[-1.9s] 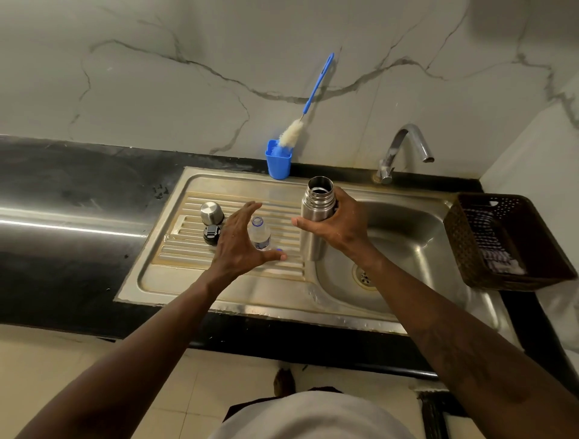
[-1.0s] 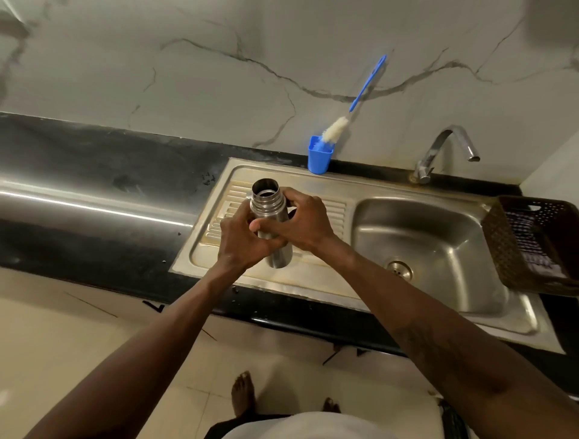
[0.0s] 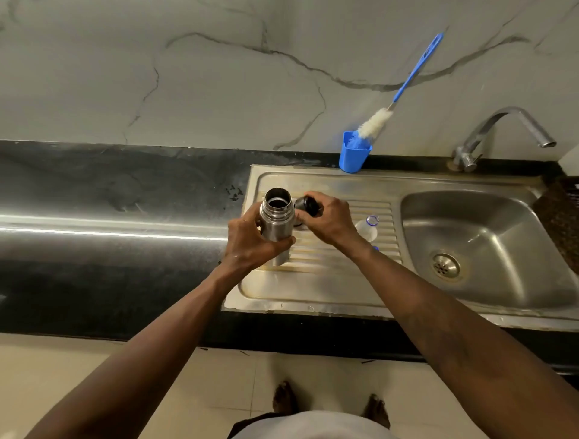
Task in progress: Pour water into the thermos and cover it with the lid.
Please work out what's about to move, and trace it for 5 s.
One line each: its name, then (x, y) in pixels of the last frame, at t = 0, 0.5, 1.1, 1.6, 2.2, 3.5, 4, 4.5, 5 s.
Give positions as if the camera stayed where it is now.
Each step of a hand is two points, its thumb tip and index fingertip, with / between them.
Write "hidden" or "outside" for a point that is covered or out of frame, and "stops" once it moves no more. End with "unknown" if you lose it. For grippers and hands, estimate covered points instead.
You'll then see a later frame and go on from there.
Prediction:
stainless steel thermos body: (278, 228) (290, 226) (305, 229) (305, 226) (297, 222) (263, 206) (269, 204) (277, 215) (293, 219)
black thermos stopper: (308, 205) (302, 184) (316, 184) (309, 176) (303, 174) (257, 172) (262, 168) (275, 175) hidden
steel thermos cup lid: hidden hidden hidden hidden hidden (290, 216) (299, 222) (294, 153) (294, 170)
left hand: (294, 238)/(273, 206) (306, 230)/(287, 201) (322, 229)/(298, 197) (323, 225)/(298, 195) (313, 223)/(294, 194) (280, 208)/(259, 185) (287, 207)/(267, 182) (297, 218)/(276, 194) (312, 214)/(290, 188)
right hand: (295, 212)/(303, 200) (304, 201)/(291, 170) (296, 196)/(327, 184) (301, 193)/(301, 162) (294, 192)/(289, 161) (297, 231)/(286, 204) (297, 225)/(295, 213) (301, 154)/(300, 134) (294, 186)/(281, 149)

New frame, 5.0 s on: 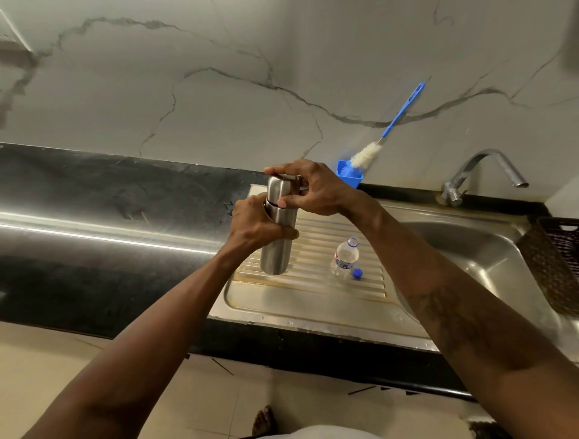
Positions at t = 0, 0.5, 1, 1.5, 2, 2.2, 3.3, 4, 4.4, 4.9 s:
stainless steel thermos body: (278, 234) (279, 231) (282, 227) (282, 225) (272, 225) (269, 222) (272, 214) (235, 214) (207, 229) (203, 233)
steel thermos cup lid: (280, 189) (285, 184) (291, 179) (287, 176) (273, 175) (270, 175) (272, 166) (228, 171) (194, 192) (190, 198)
left hand: (295, 231)/(279, 206) (300, 228)/(280, 205) (306, 223)/(283, 198) (303, 222)/(283, 199) (290, 219)/(274, 194) (291, 217)/(267, 196) (294, 202)/(269, 185) (254, 200)/(226, 189) (221, 217)/(196, 205) (216, 223)/(193, 209)
right hand: (279, 203)/(270, 170) (285, 191)/(278, 164) (271, 186)/(305, 168) (266, 188)/(291, 161) (270, 185)/(273, 153) (256, 186)/(278, 160) (255, 179)/(265, 144) (218, 205)/(237, 155) (188, 221)/(199, 192) (182, 224)/(195, 196)

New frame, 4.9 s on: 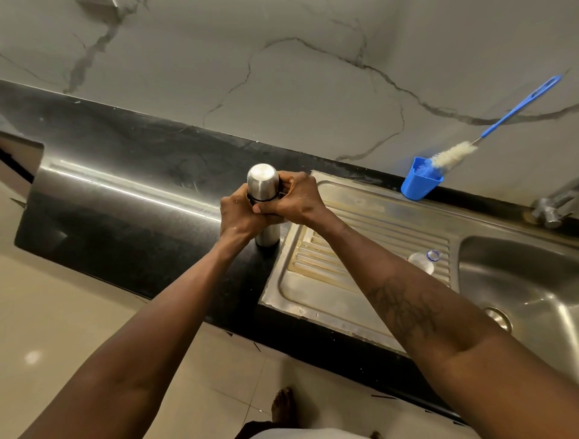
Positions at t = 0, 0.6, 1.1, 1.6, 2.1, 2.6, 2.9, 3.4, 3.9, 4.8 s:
small clear plastic water bottle: (422, 263) (422, 263) (422, 263) (422, 263) (421, 262) (412, 250) (418, 245) (429, 243) (427, 237) (397, 224)
small blue bottle cap: (424, 287) (424, 287) (424, 287) (424, 287) (424, 287) (445, 229) (440, 221) hidden hidden hidden
left hand: (285, 211)/(261, 192) (286, 225)/(247, 207) (373, 256)/(327, 221) (449, 268)/(405, 221) (441, 282)/(425, 253) (432, 268)/(409, 241) (438, 258)/(421, 231) (450, 259)/(426, 223) (452, 255)/(423, 216) (418, 235)/(394, 204)
right hand: (254, 209)/(267, 179) (291, 180)/(297, 175) (360, 195)/(359, 188) (430, 203)/(428, 202) (434, 284)/(435, 281) (445, 235)/(446, 225) (448, 229)/(440, 213) (451, 219)/(459, 224) (445, 204)/(471, 223) (420, 190)/(427, 208)

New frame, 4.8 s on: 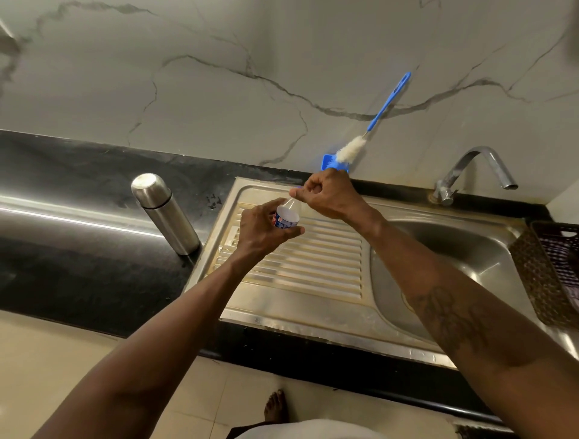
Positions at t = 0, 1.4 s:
small clear plastic water bottle: (286, 216) (249, 197)
left hand: (303, 225)/(284, 199) (268, 200)/(252, 184)
right hand: (293, 182)/(308, 199) (241, 185)/(253, 179)

